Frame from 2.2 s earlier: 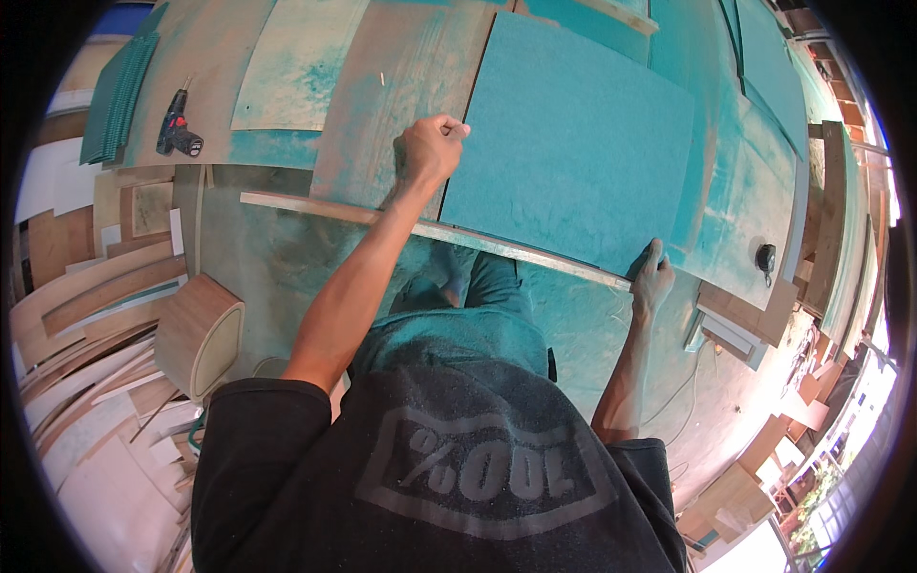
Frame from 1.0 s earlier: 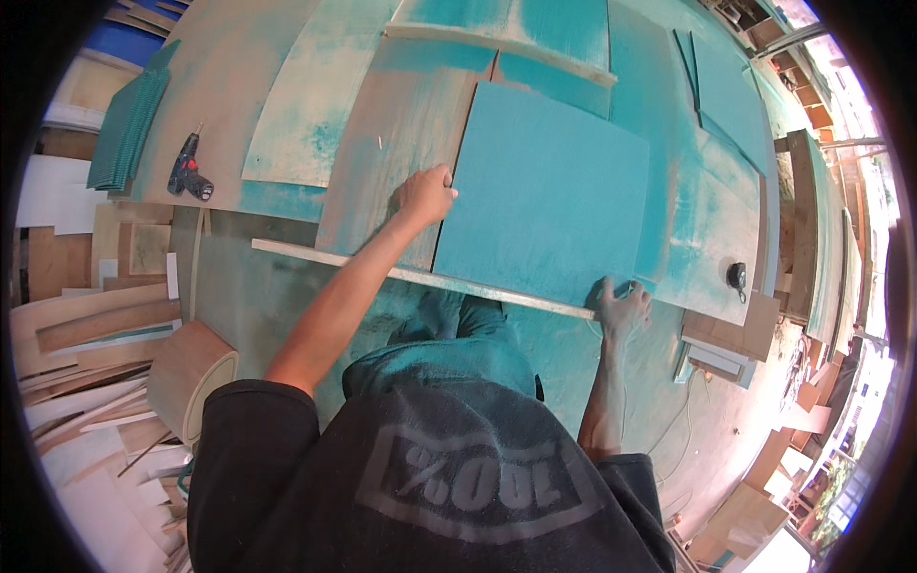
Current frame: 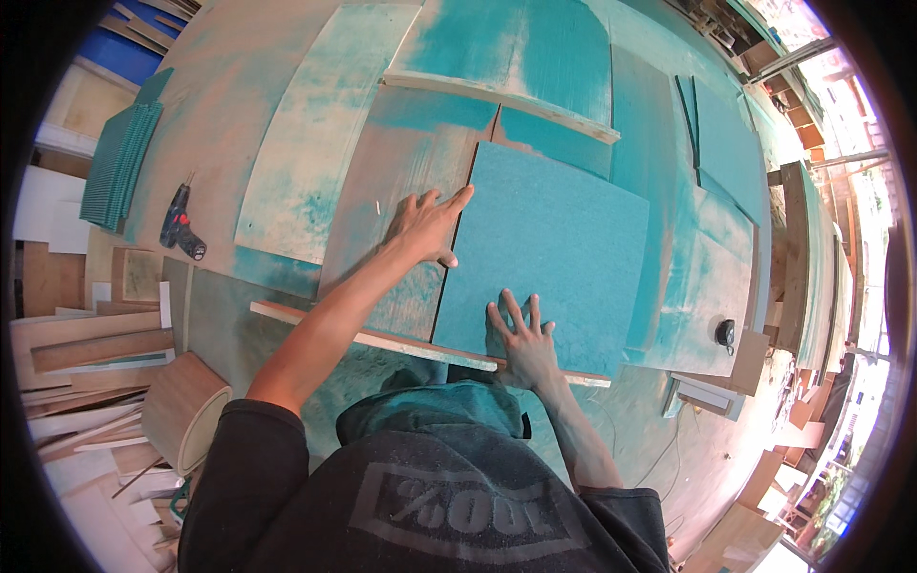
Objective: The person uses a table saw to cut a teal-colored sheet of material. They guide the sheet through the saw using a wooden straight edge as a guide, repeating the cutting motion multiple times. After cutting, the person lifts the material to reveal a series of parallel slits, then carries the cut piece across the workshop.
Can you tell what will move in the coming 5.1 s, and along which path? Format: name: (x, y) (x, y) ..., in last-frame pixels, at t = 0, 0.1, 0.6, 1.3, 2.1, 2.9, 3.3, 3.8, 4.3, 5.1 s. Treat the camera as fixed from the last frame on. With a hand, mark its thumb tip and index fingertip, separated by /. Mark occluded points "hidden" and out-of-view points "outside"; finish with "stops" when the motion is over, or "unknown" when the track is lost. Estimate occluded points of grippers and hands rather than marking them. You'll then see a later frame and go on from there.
teal sheet with parallel slits on one side: (545, 258) (547, 253) (554, 210) (568, 139) (575, 62) (563, 171) (544, 260) (539, 271) (542, 268) (547, 277)
wooden saw sled with straight-edge fences: (451, 222) (454, 216) (463, 172) (486, 95) (509, 26) (490, 120) (458, 226) (442, 253) stops
left hand: (449, 266)/(468, 186) (451, 258)/(470, 179) (461, 214)/(479, 140) (480, 137)/(494, 78) (493, 52)/(510, 14) (462, 169)/(485, 105) (445, 265)/(466, 190) (448, 271)/(443, 232) (451, 254)/(443, 258) (454, 263)/(444, 267)
right hand: (506, 372)/(490, 306) (509, 364)/(492, 300) (518, 317)/(504, 251) (539, 234)/(524, 170) (550, 123)/(537, 76) (517, 271)/(508, 216) (499, 370)/(487, 318) (581, 345)/(606, 334) (611, 345)/(607, 364) (617, 349)/(612, 366)

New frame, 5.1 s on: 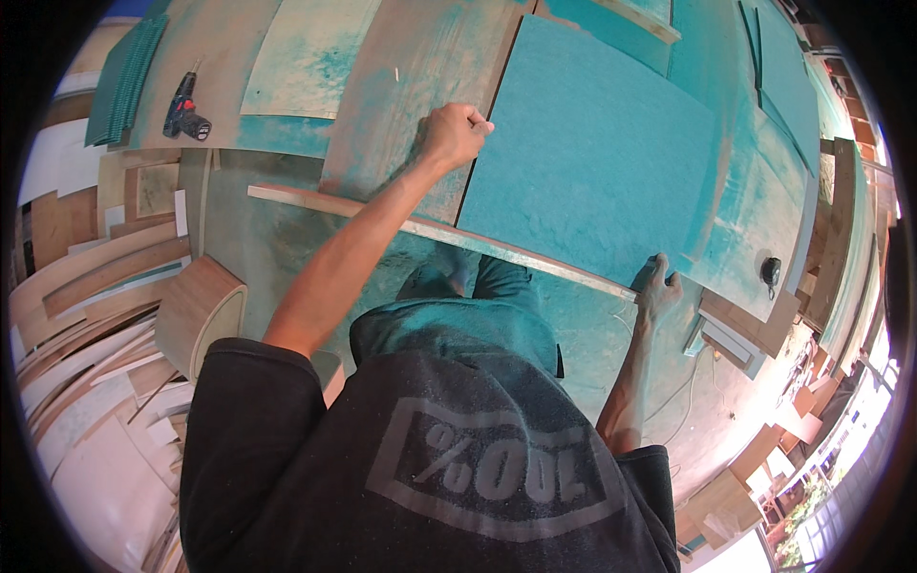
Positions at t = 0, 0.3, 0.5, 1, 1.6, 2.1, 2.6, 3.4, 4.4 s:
teal sheet with parallel slits on one side: (595, 155) (599, 154) (594, 153) (599, 154) (599, 135) (609, 101) (613, 81) (618, 47) (629, 5)
wooden saw sled with straight-edge fences: (476, 100) (476, 100) (476, 100) (487, 95) (489, 72) (500, 36) (507, 16) outside outside
left hand: (489, 125)/(478, 129) (489, 125)/(478, 131) (491, 127)/(474, 128) (486, 131)/(512, 71) (490, 120)/(510, 53) (503, 86)/(521, 24) (512, 69)/(527, 10) (520, 28)/outside outside
right hand: (662, 255)/(654, 273) (660, 255)/(655, 280) (652, 251)/(672, 262) (524, 254)/(516, 185) (542, 249)/(522, 176) (550, 214)/(533, 135) (555, 192)/(545, 116) (573, 139)/(556, 73) (587, 65)/(572, 11)

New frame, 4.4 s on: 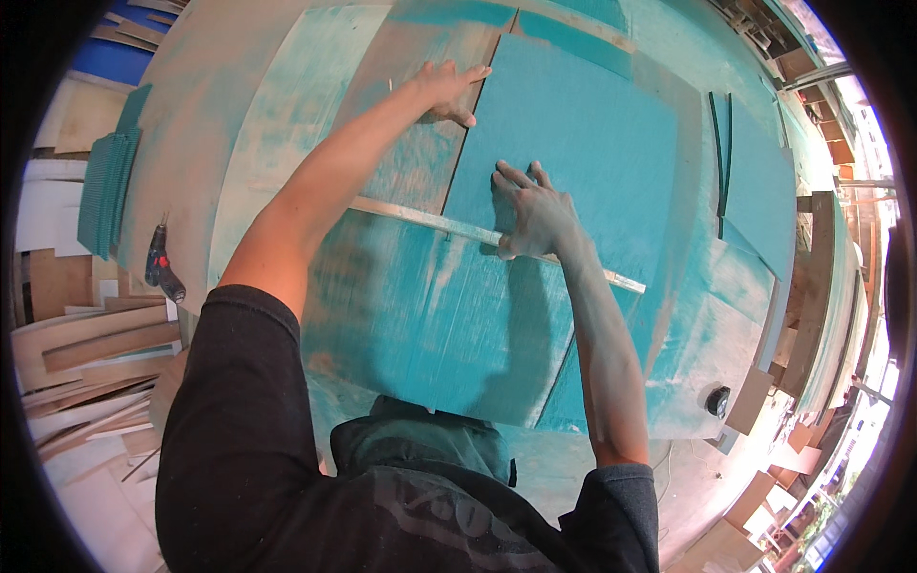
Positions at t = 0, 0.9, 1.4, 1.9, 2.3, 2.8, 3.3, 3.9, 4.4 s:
teal sheet with parallel slits on one side: (570, 150) (578, 96) (548, 222) (518, 340) (512, 352) (528, 331) (524, 345) (567, 361) (440, 453)
wooden saw sled with straight-edge fences: (461, 95) (478, 47) (438, 166) (413, 289) (408, 303) stops
left hand: (466, 127)/(486, 67) (477, 72)/(495, 25) (444, 201)/(461, 133) (421, 316)/(434, 249) (430, 321)/(414, 260) (437, 331)/(420, 319) (420, 331)/(444, 333) (366, 390)/(374, 360) (332, 386)/(334, 360)
right hand: (514, 250)/(503, 176) (520, 193)/(498, 145) (497, 337)/(460, 295) (466, 429)/(435, 400) (462, 428)/(462, 393) (598, 388)/(606, 387) (617, 399)/(613, 389) (614, 436)/(626, 410) (557, 442)/(566, 428)

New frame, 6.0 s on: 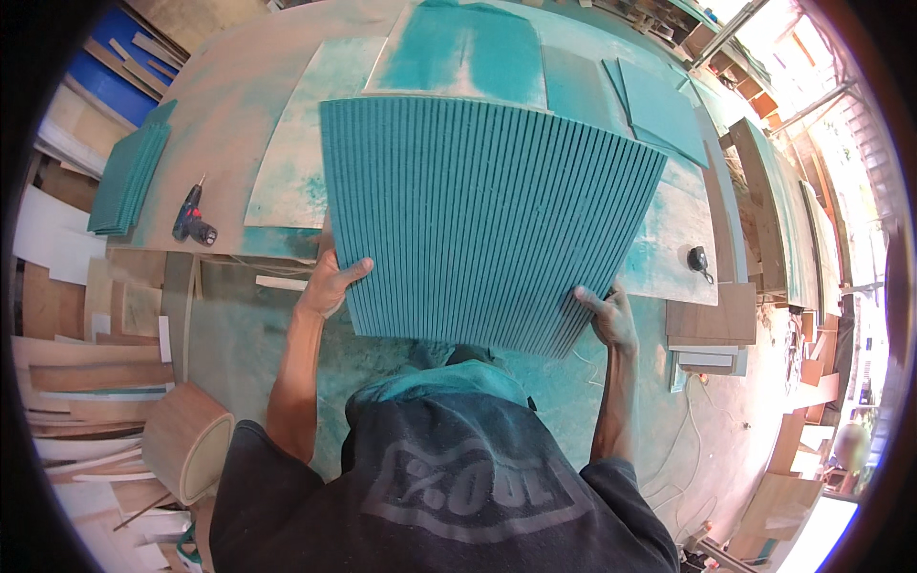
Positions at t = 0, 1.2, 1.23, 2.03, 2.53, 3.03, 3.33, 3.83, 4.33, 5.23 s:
teal sheet with parallel slits on one side: (480, 222) (462, 155) (460, 151) (444, 173) (437, 190) (453, 225) (439, 246) (417, 266) (400, 277) (410, 252)
left hand: (368, 264)/(372, 245) (355, 221)/(342, 215) (355, 219)/(342, 213) (342, 221)/(333, 214) (311, 246)/(313, 231) (302, 279)/(301, 267) (295, 293)/(294, 269) (305, 312)/(298, 304) (298, 325)/(293, 317) (315, 310)/(311, 300)
right hand: (579, 285)/(579, 265) (534, 237)/(536, 221) (532, 234)/(537, 219) (527, 231)/(533, 210) (578, 221)/(568, 205) (645, 215)/(620, 204) (641, 244)/(619, 224) (619, 256)/(596, 228) (604, 268)/(572, 245) (609, 206)/(586, 199)

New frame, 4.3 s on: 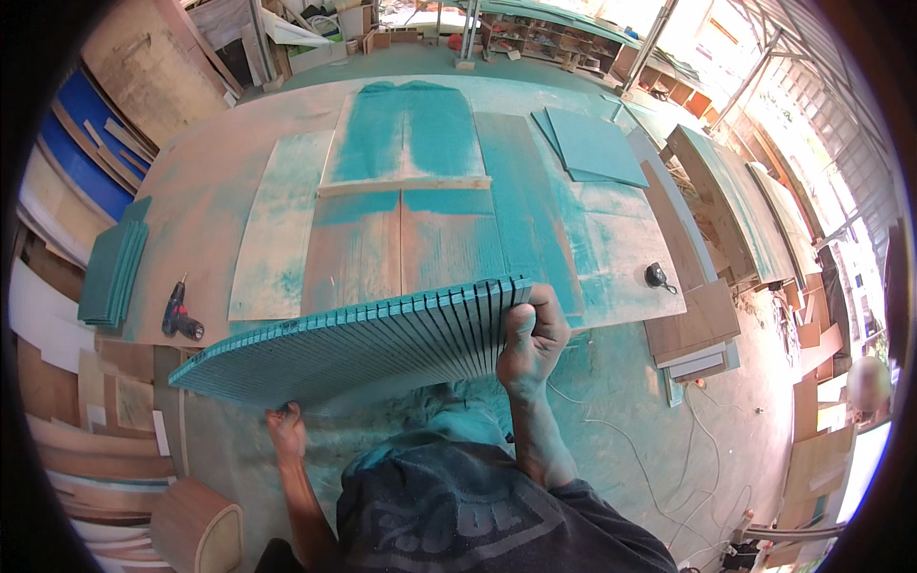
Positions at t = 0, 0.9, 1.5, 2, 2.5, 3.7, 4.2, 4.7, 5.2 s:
teal sheet with parallel slits on one side: (372, 351) (377, 329) (356, 317) (317, 399) (314, 493) (171, 478) (153, 421) (146, 368) (122, 330)
left hand: (291, 406)/(285, 399) (305, 390)/(300, 382) (302, 372)/(293, 374) (289, 467)/(297, 468) (328, 561)/(338, 555) (165, 485)/(172, 484) (146, 438)/(152, 438) (128, 401)/(136, 401) (107, 361)/(110, 364)
right hand: (525, 310)/(503, 298) (537, 256)/(520, 254) (453, 286)/(451, 270) (361, 308)/(368, 312) (285, 409)/(295, 405) (169, 499)/(184, 497) (122, 407)/(136, 409) (149, 297)/(173, 299) (156, 295)/(157, 296)

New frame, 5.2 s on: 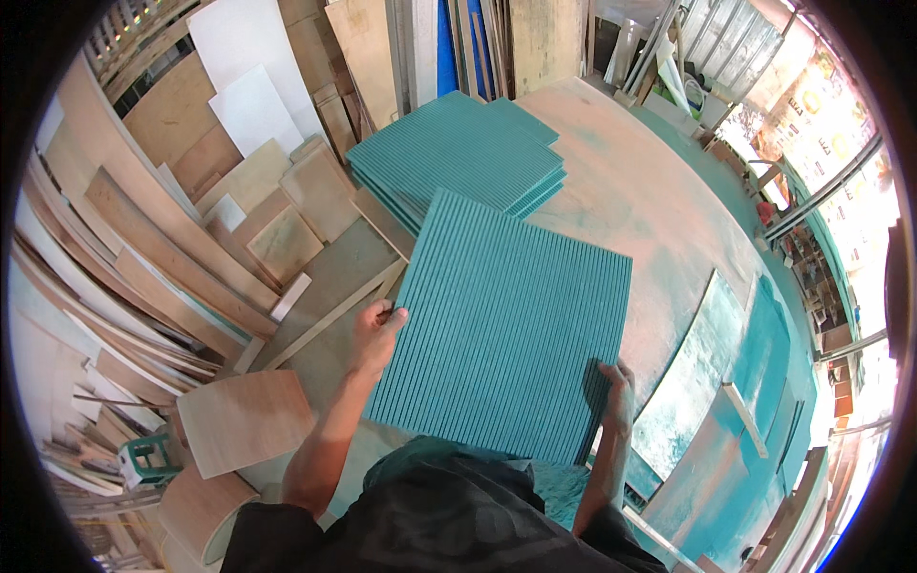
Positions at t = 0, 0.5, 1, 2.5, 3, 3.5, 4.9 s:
teal sheet with parallel slits on one side: (502, 329) (465, 227) (474, 189) (499, 186) (499, 186) hidden hidden
left hand: (405, 310)/(404, 315) (400, 256)/(403, 257) (422, 222)/(430, 236) (572, 516)/(565, 509) (576, 436)/(606, 419) (571, 444)/(591, 417) outside
right hand: (606, 365)/(595, 355) (540, 189)/(553, 184) (495, 237)/(528, 241) (512, 541)/(509, 535) (586, 454)/(571, 438) (591, 434)/(584, 428) outside

